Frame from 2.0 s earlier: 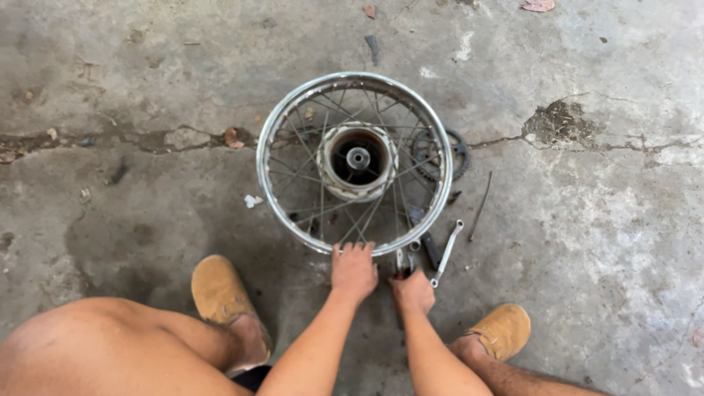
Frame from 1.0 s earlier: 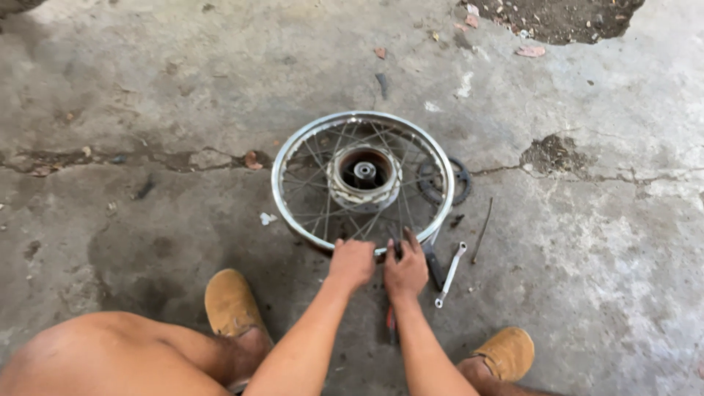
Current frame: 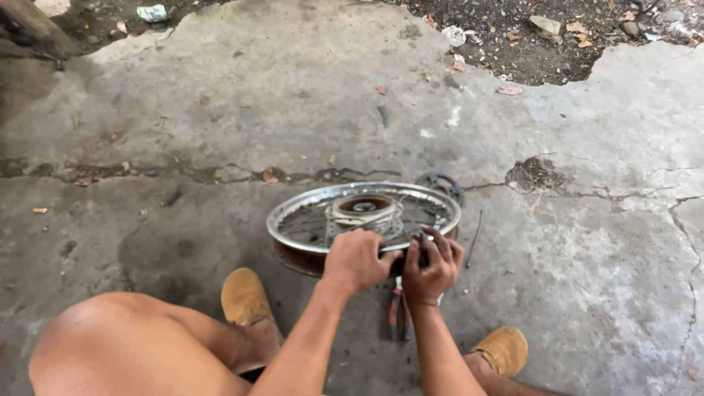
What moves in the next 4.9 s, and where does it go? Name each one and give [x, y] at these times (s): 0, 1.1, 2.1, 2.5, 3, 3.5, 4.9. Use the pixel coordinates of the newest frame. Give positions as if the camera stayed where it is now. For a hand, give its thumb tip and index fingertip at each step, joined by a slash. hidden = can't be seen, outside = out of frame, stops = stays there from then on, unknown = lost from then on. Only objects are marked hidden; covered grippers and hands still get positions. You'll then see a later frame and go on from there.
spoked motorcycle wheel rim: [364, 220] [354, 194] [351, 193] [356, 195] [352, 180] [348, 176] [299, 264]
small dark metal tool: [422, 253] [408, 131] [397, 200] [405, 200] [395, 203] [395, 192] [321, 212]
left hand: [394, 258]/[375, 260] [357, 174]/[363, 145] [370, 167]/[370, 131] [352, 209]/[341, 197] [364, 178]/[333, 166] [335, 163]/[333, 161] [266, 214]/[266, 220]
right hand: [412, 240]/[416, 239] [394, 123]/[399, 122] [391, 191]/[399, 188] [400, 194]/[407, 194] [387, 193]/[390, 195] [386, 183]/[385, 190] [319, 210]/[320, 222]

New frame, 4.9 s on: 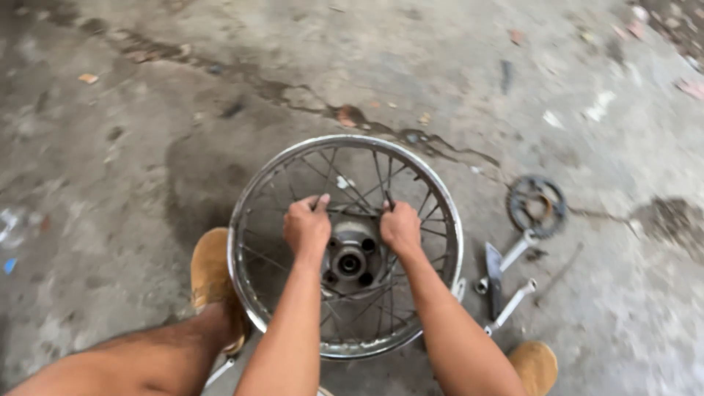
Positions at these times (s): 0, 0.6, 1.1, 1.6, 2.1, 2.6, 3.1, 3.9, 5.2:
spoked motorcycle wheel rim: [347, 246] [278, 232] [280, 233] [276, 235] [276, 249] [276, 249] [276, 249] [276, 249] [285, 248]
loose thin metal spoke: [559, 274] [559, 274] [559, 274] [559, 274] [559, 274] [559, 274] [557, 287] [484, 244] [319, 315]
small dark metal tool: [389, 202] [284, 181] [281, 174] [324, 183] [430, 285] [457, 317] [532, 323] [479, 264] [347, 319]
left hand: [324, 198]/[322, 201] [215, 206]/[216, 208] [220, 203]/[221, 203] [268, 187]/[267, 195] [430, 280]/[420, 282] [444, 313]/[438, 312] [481, 307]/[472, 306] [452, 268]/[444, 271] [275, 283]/[268, 273]
right hand: [388, 202]/[384, 213] [281, 180]/[286, 192] [279, 176]/[284, 187] [319, 182]/[316, 190] [427, 288]/[422, 288] [454, 320]/[447, 316] [524, 312]/[529, 323] [476, 260]/[471, 262] [340, 320]/[340, 316]

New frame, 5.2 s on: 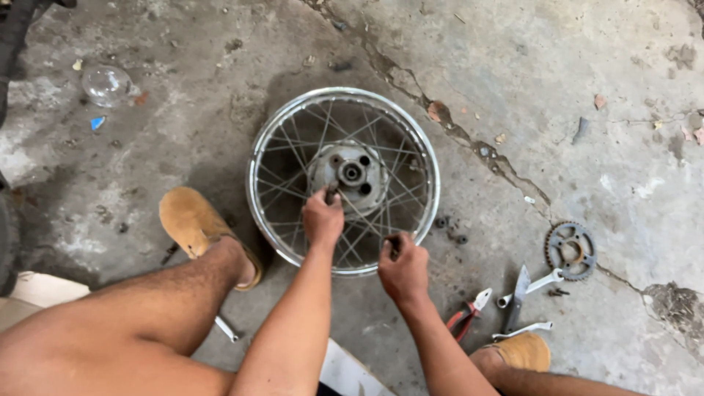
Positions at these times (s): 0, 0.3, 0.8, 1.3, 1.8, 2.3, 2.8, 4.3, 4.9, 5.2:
loose thin metal spoke: [377, 229] hidden hidden hidden hidden [363, 139] [354, 132] [376, 194] [406, 207] [431, 241]
small dark metal tool: [393, 246] [390, 231] [384, 203] [378, 172] [391, 140] hidden hidden hidden hidden [415, 240]
left hand: [336, 197]/[329, 189] [337, 196]/[329, 188] [344, 195]/[328, 188] [347, 196]/[334, 190] [346, 196]/[333, 191] [346, 197]/[333, 191] [349, 200]/[334, 194] [343, 200]/[325, 194] [347, 204]/[327, 197] [380, 216]/[373, 218]
right hand: [388, 244]/[387, 242] [378, 210]/[383, 213] [363, 192]/[364, 197] [367, 170]/[368, 168] [380, 131]/[375, 151] [361, 136]/[348, 164] [352, 136]/[349, 161] [369, 182]/[352, 198] [398, 190]/[381, 206] [425, 230]/[417, 241]

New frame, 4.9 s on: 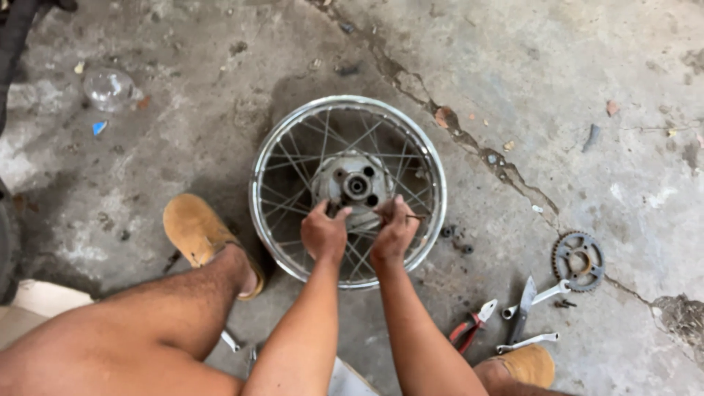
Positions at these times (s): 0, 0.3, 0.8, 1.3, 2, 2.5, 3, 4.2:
loose thin metal spoke: [409, 216] [435, 248] hidden hidden hidden hidden hidden hidden
small dark metal tool: hidden [420, 246] [452, 275] [447, 261] hidden hidden hidden hidden
small dark bushing: [445, 232] [445, 232] [445, 232] [445, 236] [429, 257] [417, 273] [484, 280] [546, 328]
small dark bushing: [468, 249] [468, 249] [468, 249] [467, 247] [441, 270] [439, 275] [512, 290] [545, 338]
left hand: [349, 210]/[330, 203] [383, 222]/[377, 224] [436, 233]/[429, 231] [438, 244]/[427, 243] [415, 270]/[406, 269] [410, 273]/[400, 277] [480, 284]/[468, 286] [531, 331]/[525, 325]
right hand: [400, 197]/[383, 214] [430, 236]/[422, 248] [444, 269]/[446, 272] [439, 256]/[445, 262] [408, 280]/[409, 278] [406, 284]/[412, 282] [470, 292]/[472, 294] [512, 351]/[519, 349]

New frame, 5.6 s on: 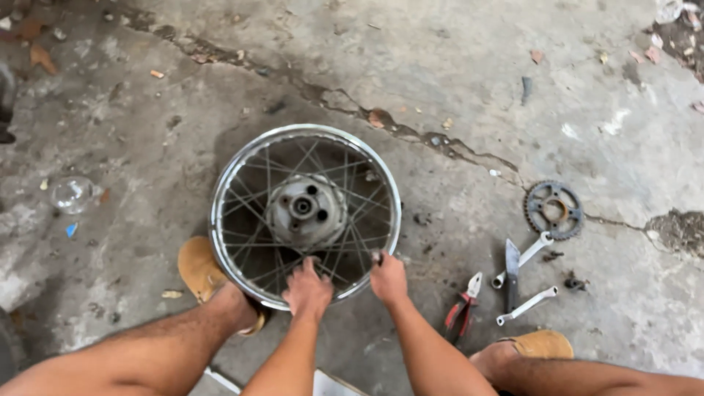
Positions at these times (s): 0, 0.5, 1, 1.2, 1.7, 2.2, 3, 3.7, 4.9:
spoked motorcycle wheel rim: [306, 216] [320, 204] [336, 203] [368, 204] [410, 204] [415, 198] [408, 207] [418, 203] [419, 205]
small dark metal tool: [377, 259] [378, 262] [406, 247] [435, 256] [456, 275] [462, 270] [435, 278] [428, 280] [480, 274]
left hand: [325, 276]/[316, 264] [349, 290]/[331, 258] [373, 273]/[365, 250] [396, 274]/[393, 256] [412, 276]/[415, 262] [389, 269]/[390, 270] [395, 274]/[395, 277] [395, 281]/[403, 276] [405, 274]/[410, 272]
right hand: [373, 260]/[375, 265] [373, 270]/[382, 262] [402, 254]/[409, 246] [433, 259]/[437, 252] [454, 279]/[458, 273] [458, 271]/[463, 269] [425, 287]/[426, 285] [420, 289]/[422, 286] [477, 280]/[481, 286]

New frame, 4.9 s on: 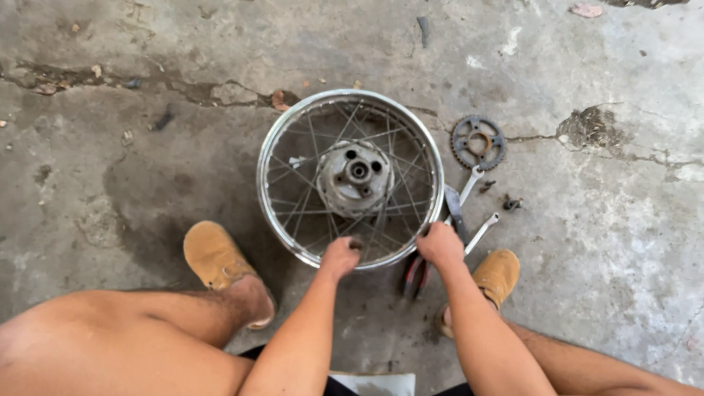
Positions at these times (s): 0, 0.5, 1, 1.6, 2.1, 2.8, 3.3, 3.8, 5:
small dark metal tool: [425, 230] [402, 249] [394, 248] hidden hidden hidden hidden hidden hidden
left hand: [357, 251]/[362, 248] [349, 254]/[351, 254] [354, 265]/[355, 263] [361, 273]/[359, 267] [360, 274]/[361, 262] [359, 276]/[360, 265] stops
right hand: [423, 237]/[429, 241] [399, 259]/[404, 259] [392, 259]/[396, 257] [392, 259]/[393, 260] [398, 256]/[399, 257] [392, 262]/[391, 263] [392, 262]/[392, 266] [388, 262]/[388, 265] [370, 266]/[372, 267]

